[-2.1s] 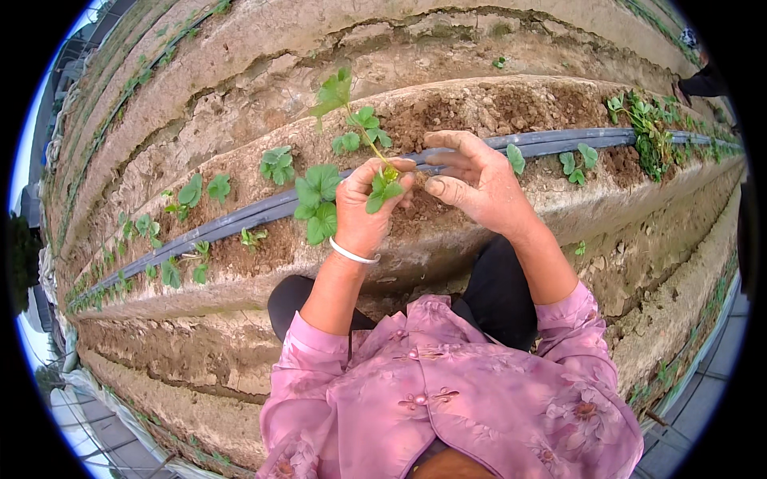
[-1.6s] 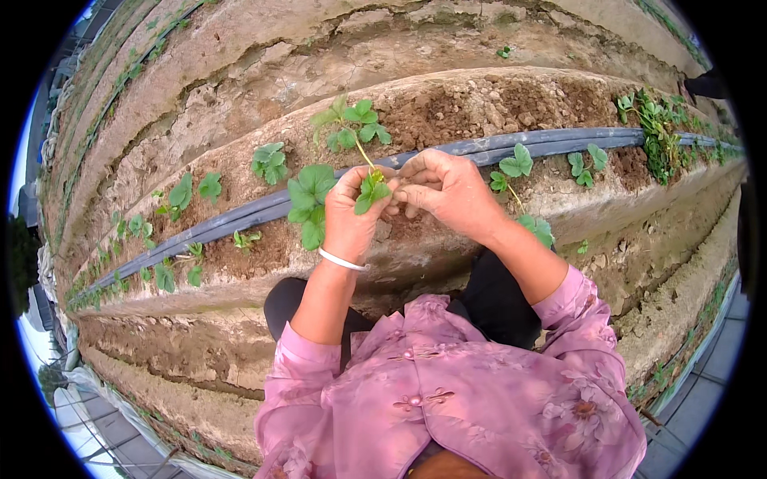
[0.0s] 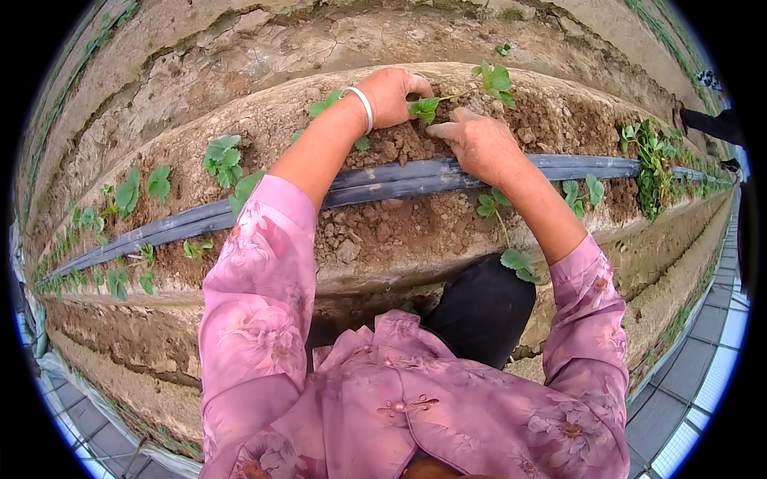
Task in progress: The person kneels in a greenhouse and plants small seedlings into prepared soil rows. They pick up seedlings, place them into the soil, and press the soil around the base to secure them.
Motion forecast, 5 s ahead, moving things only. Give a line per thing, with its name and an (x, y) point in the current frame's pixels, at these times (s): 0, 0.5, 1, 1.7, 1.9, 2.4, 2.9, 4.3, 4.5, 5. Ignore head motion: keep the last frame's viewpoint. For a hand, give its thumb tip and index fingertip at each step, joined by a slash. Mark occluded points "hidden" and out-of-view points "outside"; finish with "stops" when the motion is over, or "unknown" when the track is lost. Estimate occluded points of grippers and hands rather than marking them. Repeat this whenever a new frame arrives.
left hand: (414, 113)/(425, 100) (415, 118)/(425, 106) (415, 118)/(425, 103) (415, 121)/(428, 108) (408, 119)/(422, 100) (396, 114)/(410, 97) (388, 119)/(406, 102) (380, 137)/(395, 124) (379, 143)/(389, 126) (388, 146)/(387, 135)
right hand: (458, 141)/(435, 132) (451, 147)/(439, 146) (411, 158)/(397, 146) (444, 139)/(441, 131) (438, 134)/(437, 127) (437, 132)/(438, 121) (436, 133)/(433, 117) (431, 139)/(426, 138) (415, 135)/(420, 134) (413, 135)/(417, 128)

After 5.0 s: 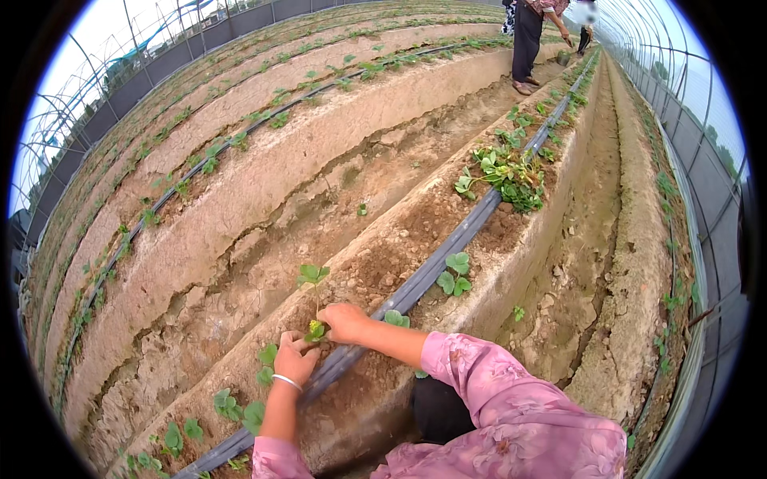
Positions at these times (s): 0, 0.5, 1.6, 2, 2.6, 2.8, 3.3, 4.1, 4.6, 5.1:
dark green leafy seedling: (519, 194) (519, 194) (519, 194) (519, 194) (519, 194) (519, 194) (519, 194) (517, 194) (499, 215) (487, 205)
left hand: (318, 350)/(314, 343) (321, 343)/(312, 338) (310, 328)/(303, 322) (313, 346)/(306, 329) (304, 347)/(302, 333) stops
right hand: (329, 333)/(329, 326) (335, 329)/(332, 328) (331, 325)/(333, 314) (332, 331)/(336, 318) (343, 304)/(344, 299) (432, 247)/(430, 244) (534, 208)/(538, 210) (533, 180)/(528, 183) (508, 219)/(507, 213) (488, 222)/(490, 218)

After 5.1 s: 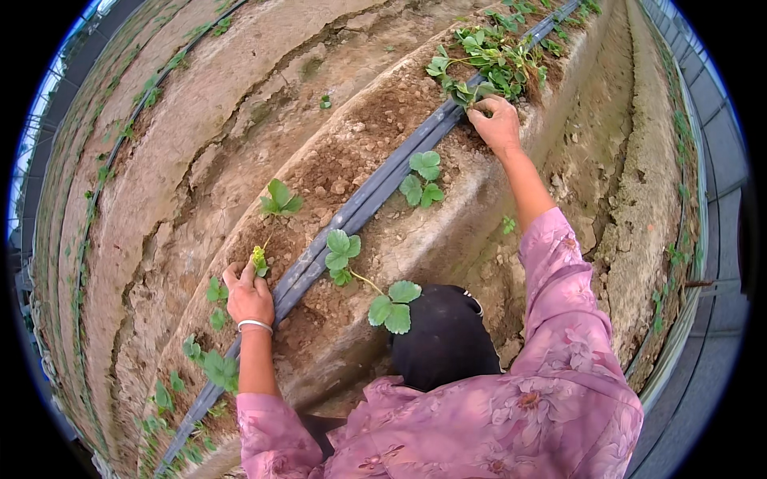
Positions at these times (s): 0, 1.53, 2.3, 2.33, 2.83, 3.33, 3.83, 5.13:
dark green leafy seedling: (470, 93) (246, 297) (279, 335) (283, 336) (309, 334) (303, 333) (304, 332) (318, 329)
left hand: (256, 279)/(253, 262) (263, 301)/(265, 288) (297, 335)/(288, 328) (301, 337)/(291, 329) (319, 335)/(309, 332) (314, 333)/(305, 330) (315, 332)/(307, 328) (327, 333)/(311, 329)
right hand: (472, 114)/(475, 109) (276, 291)/(281, 303) (304, 320)/(306, 316) (307, 321)/(308, 318) (313, 303)/(312, 295) (320, 312)/(319, 310) (324, 305)/(319, 299) (287, 322)/(286, 322)

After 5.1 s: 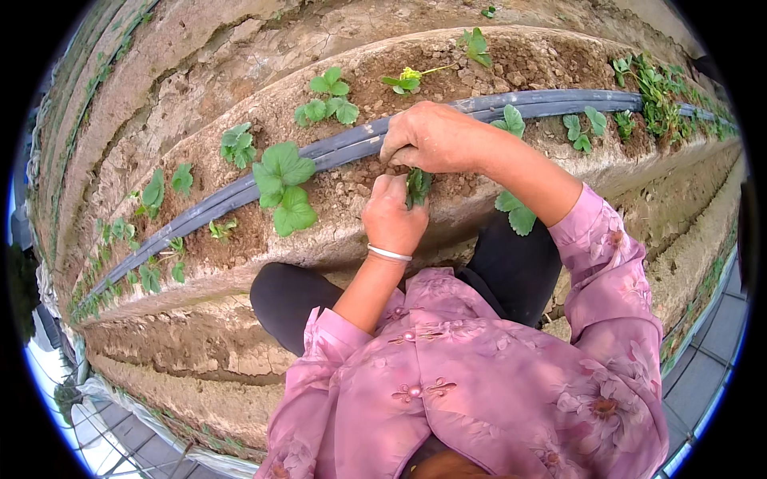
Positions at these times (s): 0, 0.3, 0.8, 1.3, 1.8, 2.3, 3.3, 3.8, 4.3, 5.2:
dark green leafy seedling: (417, 187) (421, 189) (411, 180) (397, 165) (406, 172) (406, 172) (420, 181) (407, 160) (411, 169) (418, 174)
left hand: (418, 197)/(408, 182) (422, 196)/(411, 178) (413, 196)/(404, 182) (410, 176)/(406, 173) (375, 188)/(360, 159) (383, 180)/(381, 163) (409, 186)/(396, 159) (419, 179)/(404, 164) (387, 178)/(383, 170) (400, 178)/(398, 167)
right hand: (400, 159)/(395, 159) (398, 169)/(396, 171) (442, 158)/(430, 155) (426, 163)/(420, 161) (431, 167)/(426, 157) (437, 171)/(428, 157) (439, 163)/(430, 160) (427, 178)/(422, 160) (434, 172)/(425, 158) (434, 153)/(434, 146)

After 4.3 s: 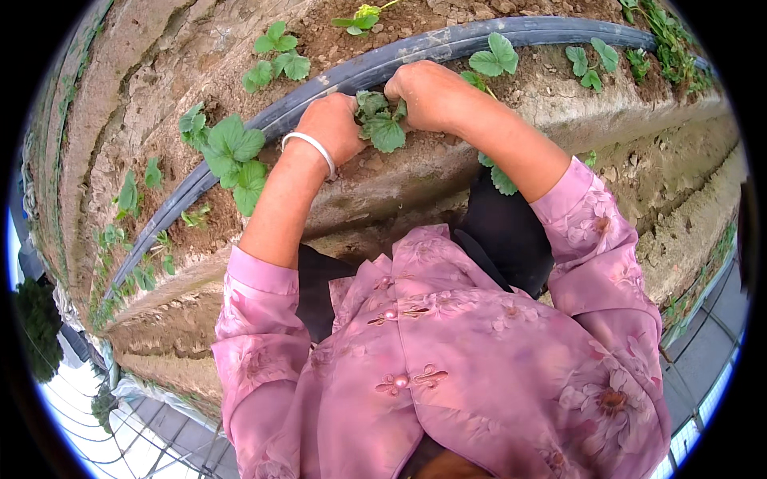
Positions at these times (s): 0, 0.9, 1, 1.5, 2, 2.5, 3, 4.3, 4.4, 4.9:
left hand: (360, 131)/(354, 123) (373, 131)/(369, 118) (371, 129)/(369, 101) (376, 135)/(367, 131) (375, 129)/(375, 120) (378, 132)/(376, 127) (384, 132)/(385, 124) (388, 124)/(383, 124) (393, 125)/(386, 123) (381, 126)/(378, 126)
right hand: (413, 119)/(400, 104) (411, 98)/(409, 89) (410, 83)/(406, 72) (405, 95)/(404, 95) (414, 99)/(406, 98) (401, 95)/(401, 92) (420, 103)/(409, 105) (447, 187)/(457, 175) (444, 201)/(451, 185) (545, 101)/(545, 91)

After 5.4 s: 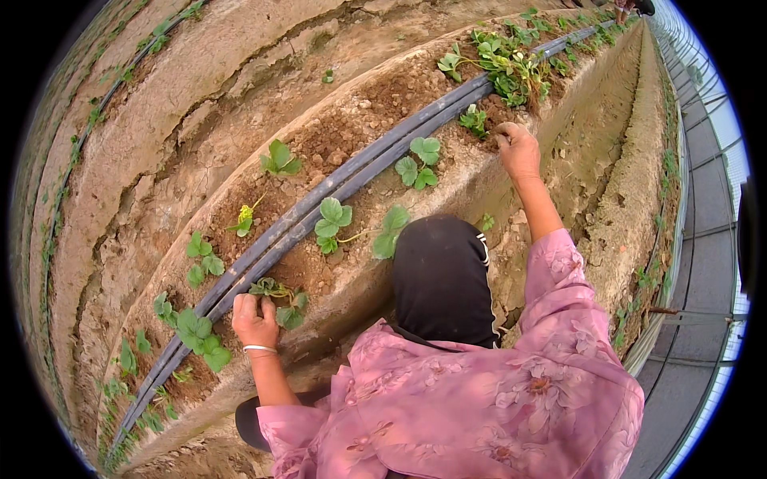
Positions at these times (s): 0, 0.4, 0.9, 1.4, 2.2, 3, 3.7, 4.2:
small light green seedling: (475, 121) (480, 103) (418, 131) (419, 150) (371, 176) (329, 221) (309, 128) (324, 134)
left hand: (264, 300)/(261, 302) (258, 302)/(253, 304) (404, 222)/(384, 208) (410, 164)/(400, 159) (399, 216)/(391, 206) (338, 207)/(335, 200) (319, 137)/(310, 127) (325, 145)/(317, 133)
right hand: (498, 137)/(498, 129) (481, 119)/(479, 110) (429, 134)/(419, 117) (442, 156)/(436, 143) (396, 182)/(394, 177) (372, 221)/(366, 212) (346, 139)/(341, 134) (360, 153)/(354, 156)

